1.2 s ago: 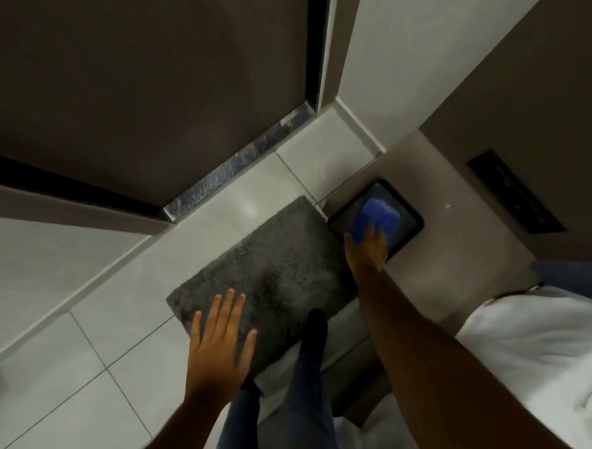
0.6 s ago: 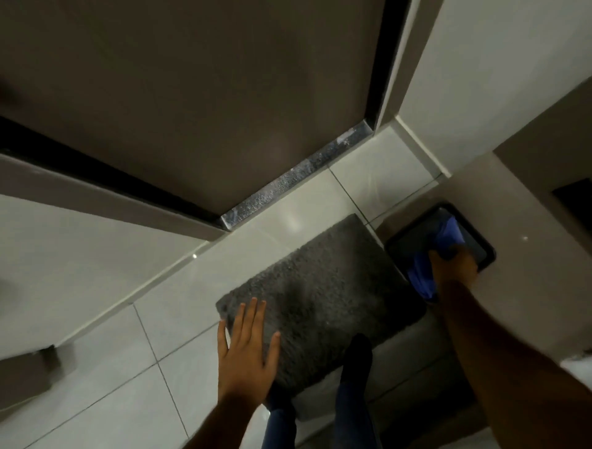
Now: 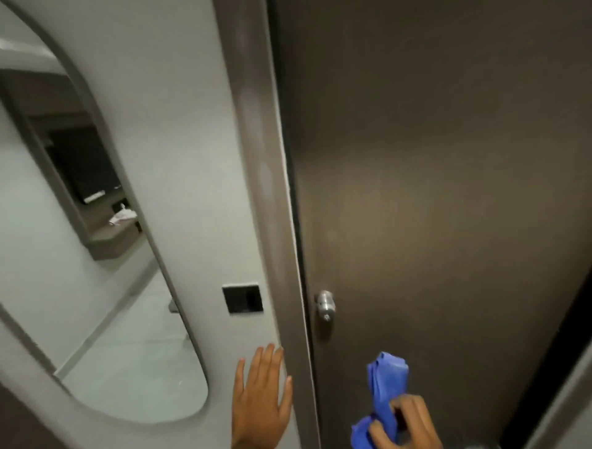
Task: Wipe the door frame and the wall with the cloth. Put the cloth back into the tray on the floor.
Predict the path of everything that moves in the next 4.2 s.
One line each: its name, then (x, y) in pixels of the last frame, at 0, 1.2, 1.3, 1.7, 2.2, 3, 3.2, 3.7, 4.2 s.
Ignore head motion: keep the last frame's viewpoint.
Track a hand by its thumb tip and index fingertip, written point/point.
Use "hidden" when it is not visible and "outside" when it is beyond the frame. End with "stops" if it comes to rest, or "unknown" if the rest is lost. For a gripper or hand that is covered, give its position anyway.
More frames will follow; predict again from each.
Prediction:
blue cloth: (383, 396) outside outside outside (267, 256) (254, 206) (248, 93) (295, 31) outside
left hand: (292, 378)/(283, 358) (215, 119)/(200, 76) (215, 118)/(202, 77) (214, 118)/(200, 79) (211, 117)/(201, 79) (214, 116)/(205, 84) (214, 116)/(203, 80) (218, 118)/(209, 78) (394, 347)/(395, 307)
right hand: (370, 407)/(383, 388) outside outside (207, 8)/outside (271, 279)/(268, 248) (259, 227)/(255, 197) (256, 117)/(261, 83) (317, 52)/(317, 13) outside/(503, 441)

